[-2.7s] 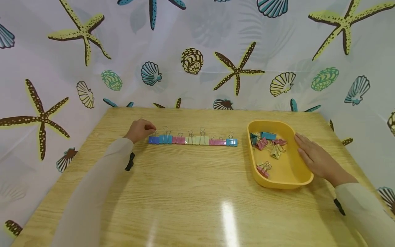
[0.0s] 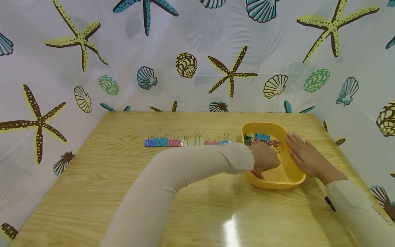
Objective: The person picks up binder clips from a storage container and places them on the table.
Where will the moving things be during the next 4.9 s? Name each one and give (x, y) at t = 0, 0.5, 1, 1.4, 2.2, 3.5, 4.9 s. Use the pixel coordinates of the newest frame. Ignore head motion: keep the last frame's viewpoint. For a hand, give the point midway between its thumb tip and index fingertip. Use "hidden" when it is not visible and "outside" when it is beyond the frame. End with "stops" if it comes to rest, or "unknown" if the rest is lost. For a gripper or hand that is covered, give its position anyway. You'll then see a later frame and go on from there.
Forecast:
pink binder clip: hidden (264, 175) (271, 162) (252, 143) (226, 155) (227, 163) (227, 164)

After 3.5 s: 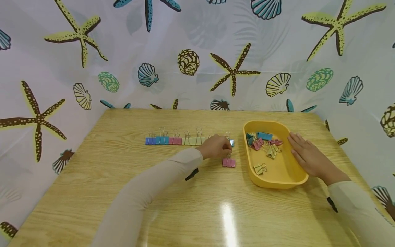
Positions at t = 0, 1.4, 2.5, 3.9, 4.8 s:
small yellow binder clip: (260, 169) (260, 169) (260, 169) (267, 159) (223, 153)
left hand: (231, 151) (267, 150) (262, 164) (264, 148) (223, 145)

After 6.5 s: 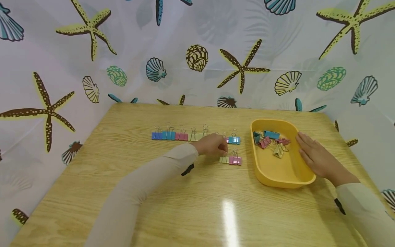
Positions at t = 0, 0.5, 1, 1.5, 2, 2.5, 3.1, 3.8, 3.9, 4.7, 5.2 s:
left hand: (226, 153) (226, 152) (240, 141) (275, 133) (284, 132) (281, 138) (284, 138) unknown

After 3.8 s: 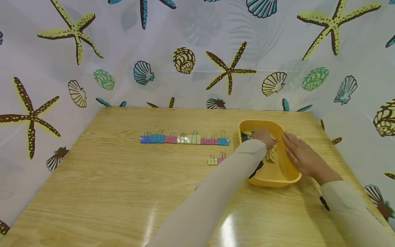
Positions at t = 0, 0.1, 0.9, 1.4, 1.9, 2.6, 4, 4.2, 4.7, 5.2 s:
large yellow binder clip: (267, 152) (267, 152) (268, 152) (263, 147) (245, 147) (198, 151) (198, 159) stops

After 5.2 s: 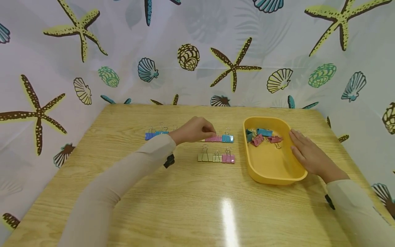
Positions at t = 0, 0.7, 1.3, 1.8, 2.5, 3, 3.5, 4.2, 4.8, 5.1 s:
large pink binder clip: (257, 140) (257, 140) (257, 140) (257, 140) (257, 140) (263, 141) (266, 140) (266, 139) (250, 138) (226, 140)
left hand: (216, 135) (264, 122) (264, 117) unknown

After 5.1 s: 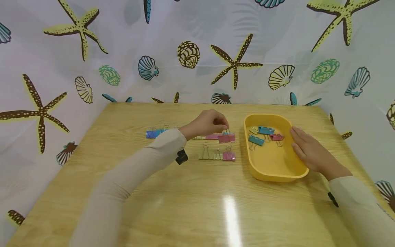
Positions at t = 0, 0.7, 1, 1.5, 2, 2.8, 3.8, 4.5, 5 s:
large pink binder clip: (226, 138) (189, 151) stops
left hand: (227, 129) (194, 141) (194, 142) (196, 142) (196, 143) (209, 127) (277, 124) (266, 130) (264, 134)

